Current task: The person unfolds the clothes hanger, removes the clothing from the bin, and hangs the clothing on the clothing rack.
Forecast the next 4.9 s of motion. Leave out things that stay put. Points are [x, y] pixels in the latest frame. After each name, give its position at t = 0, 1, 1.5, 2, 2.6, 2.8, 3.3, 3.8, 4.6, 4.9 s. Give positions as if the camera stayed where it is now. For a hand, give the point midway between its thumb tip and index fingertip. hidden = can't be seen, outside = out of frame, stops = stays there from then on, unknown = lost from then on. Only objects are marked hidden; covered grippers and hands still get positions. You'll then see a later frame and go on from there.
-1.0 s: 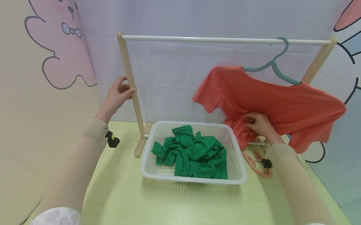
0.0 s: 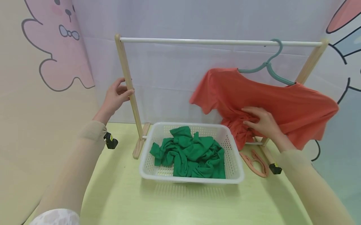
pink folding hanger: [254, 164] [254, 164] [254, 164] [254, 164] [253, 173] [254, 176] [256, 178] [257, 181] stops
right hand: [242, 117] [242, 134] [245, 148] [251, 154] [247, 166] [248, 167] [251, 166] [255, 170] [259, 167] [261, 167]

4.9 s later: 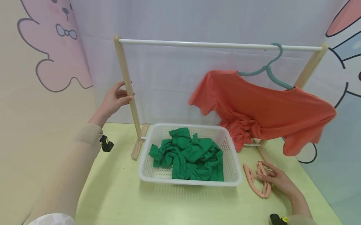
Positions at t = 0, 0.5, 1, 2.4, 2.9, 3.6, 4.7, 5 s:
pink folding hanger: [258, 181] [259, 180] [256, 176] [239, 150] [211, 154] [195, 162] [194, 167] [194, 169]
left hand: [132, 89] [132, 89] [132, 89] [154, 123] [180, 143] [186, 148] [177, 145] [176, 147]
right hand: [259, 168] [261, 166] [261, 166] [251, 142] [223, 144] [208, 150] [215, 150] [215, 156]

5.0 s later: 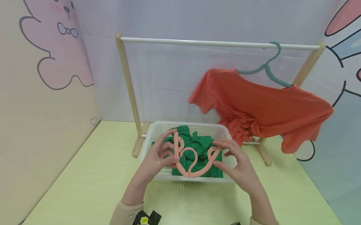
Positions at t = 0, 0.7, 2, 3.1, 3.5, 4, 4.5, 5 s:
pink folding hanger: [193, 166] [194, 156] [193, 144] [192, 145] [191, 149] [192, 150] [192, 148] [195, 155]
left hand: [176, 144] [159, 139] [178, 155] [177, 156] [175, 158] [175, 159] [175, 158] [177, 163]
right hand: [214, 153] [221, 154] [219, 156] [215, 158] [213, 161] [215, 162] [223, 154] [220, 153]

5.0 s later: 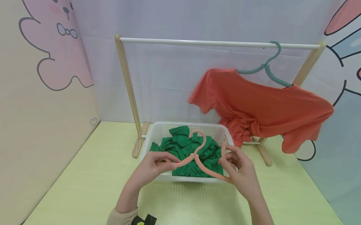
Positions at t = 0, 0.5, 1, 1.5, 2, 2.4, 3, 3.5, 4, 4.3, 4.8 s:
pink folding hanger: [195, 156] [192, 154] [187, 150] [187, 150] [184, 146] [181, 143] [183, 143] [184, 144] [189, 146] stops
left hand: [177, 164] [173, 162] [169, 159] [169, 159] [167, 156] [164, 154] [166, 154] [168, 155] [167, 156] [166, 155] [164, 151]
right hand: [220, 153] [235, 146] [240, 152] [242, 157] [245, 159] [245, 164] [238, 165] [229, 164] [233, 161] stops

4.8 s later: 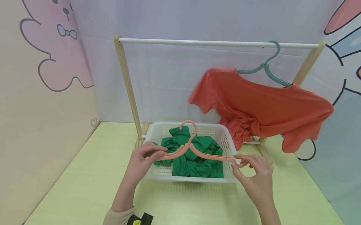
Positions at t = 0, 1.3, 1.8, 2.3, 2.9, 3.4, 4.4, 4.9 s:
pink folding hanger: [189, 146] [195, 149] [197, 148] [198, 149] [200, 145] [203, 148] [203, 146] [205, 144]
left hand: [163, 151] [149, 139] [151, 143] [151, 143] [148, 141] [148, 147] [151, 156] [154, 157]
right hand: [233, 162] [239, 166] [241, 165] [241, 165] [243, 163] [246, 165] stops

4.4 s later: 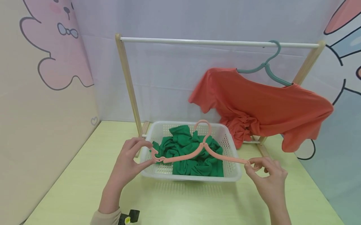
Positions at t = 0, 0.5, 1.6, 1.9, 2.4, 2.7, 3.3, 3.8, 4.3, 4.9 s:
pink folding hanger: [204, 145] [205, 143] [204, 143] [205, 144] [207, 145] [212, 147] [217, 146] [220, 146] [223, 145] [244, 143]
left hand: [152, 155] [155, 156] [156, 157] [156, 158] [158, 159] [163, 161] [168, 160] [172, 160] [175, 158] [178, 145]
right hand: [246, 164] [247, 164] [240, 163] [238, 163] [235, 162] [232, 162] [235, 160] [238, 161] [241, 161] [260, 161]

